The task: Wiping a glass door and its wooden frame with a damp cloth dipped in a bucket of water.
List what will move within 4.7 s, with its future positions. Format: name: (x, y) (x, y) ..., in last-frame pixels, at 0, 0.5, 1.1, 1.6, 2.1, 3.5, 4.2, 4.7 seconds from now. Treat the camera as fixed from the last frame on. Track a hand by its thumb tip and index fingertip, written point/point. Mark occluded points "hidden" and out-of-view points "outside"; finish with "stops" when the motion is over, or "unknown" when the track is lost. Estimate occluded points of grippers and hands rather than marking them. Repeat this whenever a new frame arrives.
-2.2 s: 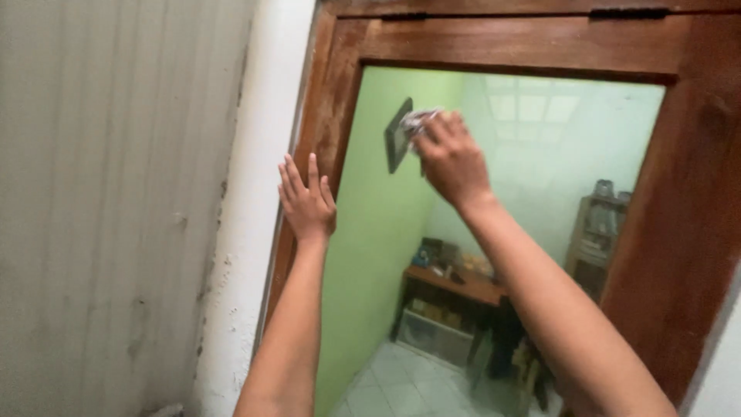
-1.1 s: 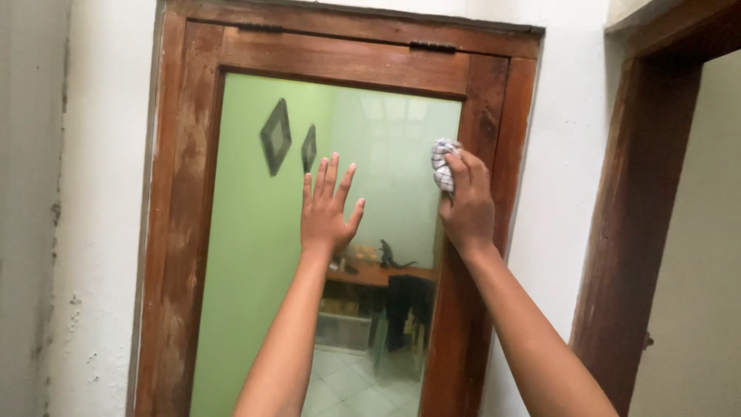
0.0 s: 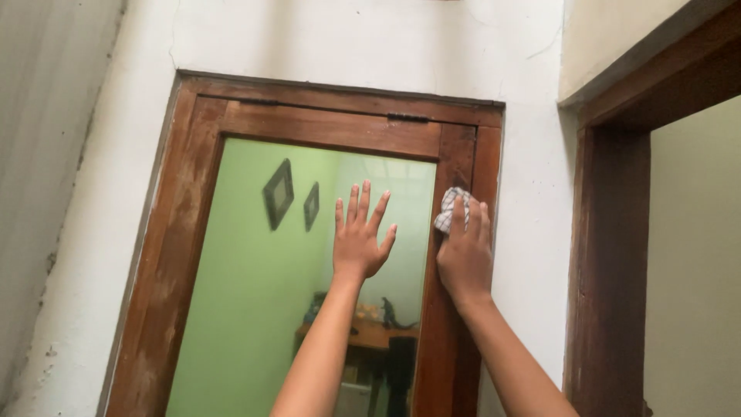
white and blue checkered cloth: (454, 210) (459, 199) (466, 132) (454, 138) (464, 158) (456, 133) (483, 107) (394, 108)
left hand: (393, 227)/(386, 191) (389, 235)/(383, 199) (383, 230)/(372, 196) (377, 225)/(364, 193) (377, 229)/(362, 197) (380, 193)/(361, 153) stops
right hand: (454, 231)/(461, 196) (460, 220)/(463, 185) (455, 144)/(460, 125) (411, 137)/(425, 119) (453, 170)/(475, 138) (462, 140)/(466, 126) (490, 125)/(492, 104) (413, 121)/(395, 109)

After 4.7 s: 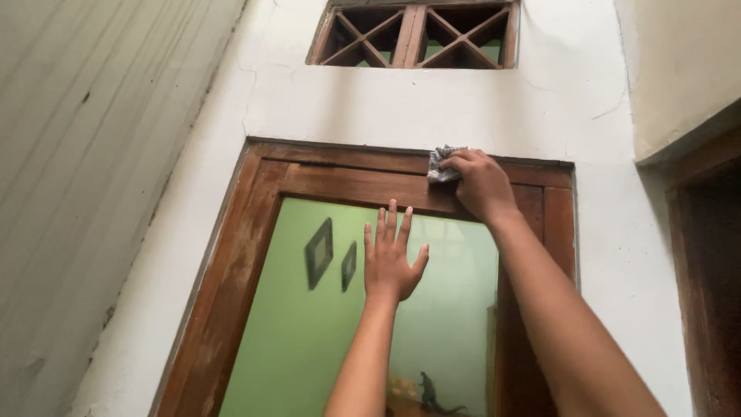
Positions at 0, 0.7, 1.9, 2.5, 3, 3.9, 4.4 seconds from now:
white and blue checkered cloth: (446, 164) (434, 163) (535, 355) (541, 352) outside outside outside
left hand: (425, 246)/(407, 206) (423, 246)/(396, 210) outside/(460, 370) outside outside outside outside
right hand: (466, 178)/(447, 166) (447, 165)/(440, 162) (508, 385)/(538, 362) (531, 360)/(541, 336) outside outside outside

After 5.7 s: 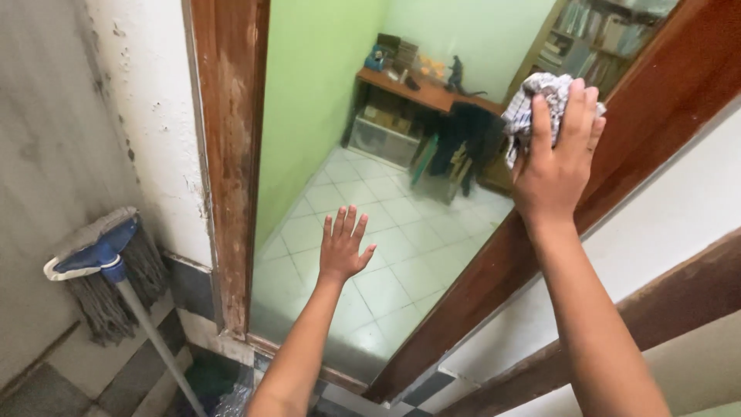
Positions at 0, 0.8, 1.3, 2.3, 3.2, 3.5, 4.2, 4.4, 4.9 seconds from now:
white and blue checkered cloth: (546, 109) (483, 97) (351, 210) (405, 187) (393, 268) (375, 313) (322, 383) (309, 364) (282, 406)
left hand: (374, 245)/(364, 215) (337, 256)/(331, 226) (291, 264)/(269, 237) (239, 191)/(219, 169) (235, 198)/(215, 175) (280, 254)/(268, 233) (291, 371)/(285, 363) (262, 361)/(265, 356) (286, 365)/(284, 351)
right hand: (524, 144)/(534, 106) (457, 128)/(464, 92) (363, 225)/(347, 204) (391, 206)/(380, 184) (375, 285)/(377, 256) (375, 320)/(379, 296) (343, 370)/(339, 353) (348, 368)/(348, 350) (310, 399)/(326, 346)

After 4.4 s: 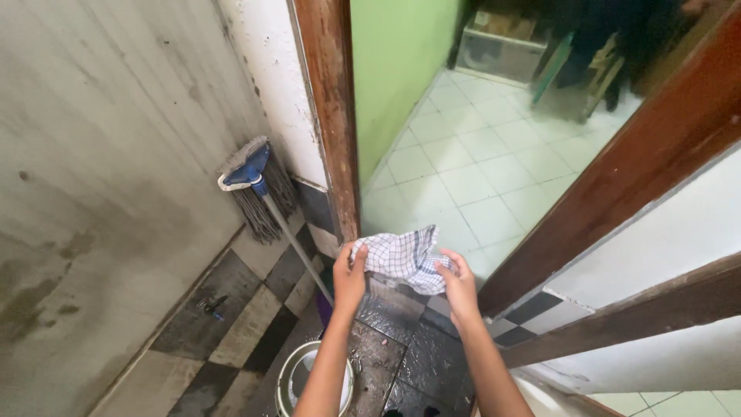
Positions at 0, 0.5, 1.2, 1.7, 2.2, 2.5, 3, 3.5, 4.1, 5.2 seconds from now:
white and blue checkered cloth: (402, 257) (379, 277) (370, 277) (432, 272) (508, 152) (542, 135) (476, 173) (461, 61) (488, 100) (423, 109)
left hand: (364, 248)/(366, 245) (382, 247)/(381, 238) (337, 255)/(330, 239) (393, 245)/(385, 232) (536, 151)/(537, 129) (605, 142)/(631, 103) (522, 174)/(515, 141) (520, 61)/(510, 10) (544, 111)/(555, 65) (469, 102)/(447, 59)
right hand: (436, 266)/(437, 253) (402, 280)/(417, 243) (404, 262)/(398, 252) (476, 256)/(495, 249) (582, 133)/(596, 137) (641, 137)/(663, 113) (600, 137)/(650, 105) (598, 142)/(644, 110) (606, 147)/(636, 115) (606, 156)/(654, 126)

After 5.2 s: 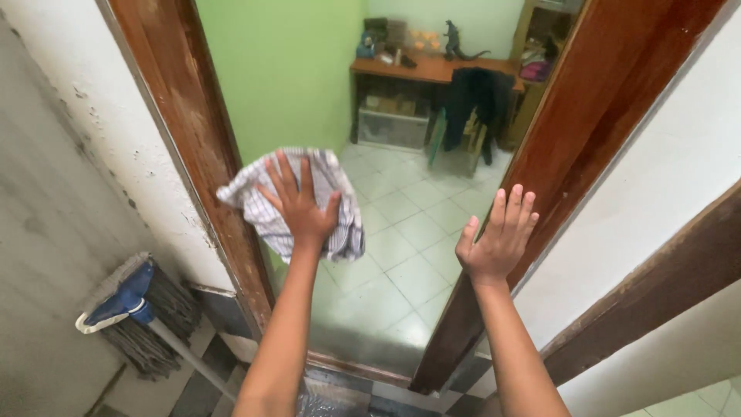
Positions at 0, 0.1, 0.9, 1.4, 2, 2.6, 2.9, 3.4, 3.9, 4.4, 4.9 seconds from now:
white and blue checkered cloth: (299, 205) (313, 244) (327, 102) (416, 181) (318, 183) (393, 110) (288, 11) (408, 89) (295, 38) (403, 106) (323, 178)
left hand: (344, 190)/(310, 157) (355, 232)/(327, 203) (395, 93)/(362, 35) (476, 175)/(467, 131) (369, 171)/(342, 133) (468, 112)/(474, 54) outside (485, 77)/(483, 14) (369, 10)/outside (475, 92)/(471, 35) (377, 155)/(346, 117)
right hand: (476, 220)/(502, 191) (474, 220)/(508, 193) (485, 228)/(509, 200) (480, 224)/(507, 197) (487, 217)/(514, 195) (524, 108)/(559, 48) (524, 111)/(561, 53) (507, 118)/(557, 51) (504, 119)/(555, 56) (510, 119)/(553, 58) (495, 118)/(551, 67)

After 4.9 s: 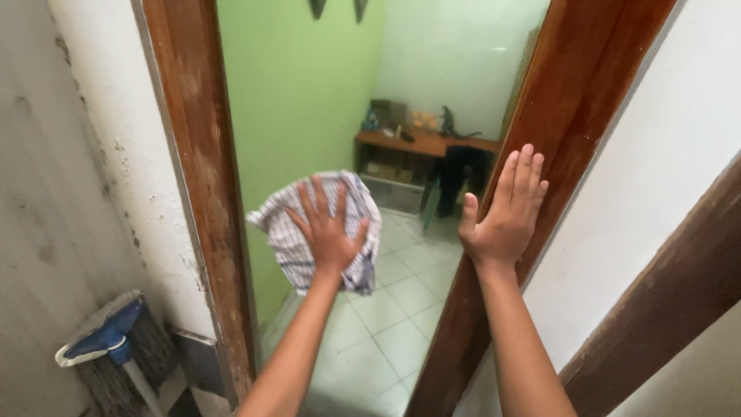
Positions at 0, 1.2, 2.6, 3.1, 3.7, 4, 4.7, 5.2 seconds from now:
white and blue checkered cloth: (322, 232) (354, 251) (328, 335) (312, 316) (374, 328) (356, 322) (362, 322) (334, 370)
left hand: (372, 215)/(347, 181) (404, 253)/(386, 217) (369, 335)/(340, 313) (359, 311)/(326, 287) (418, 321)/(406, 296) (386, 315)/(369, 287) (315, 401)/(285, 367) outside
right hand: (471, 190)/(515, 153) (467, 225)/(501, 194) (441, 268)/(471, 242) (441, 276)/(463, 249) (428, 293)/(440, 265) (408, 325)/(403, 305) (340, 328)/(350, 288) (330, 378)/(315, 349)

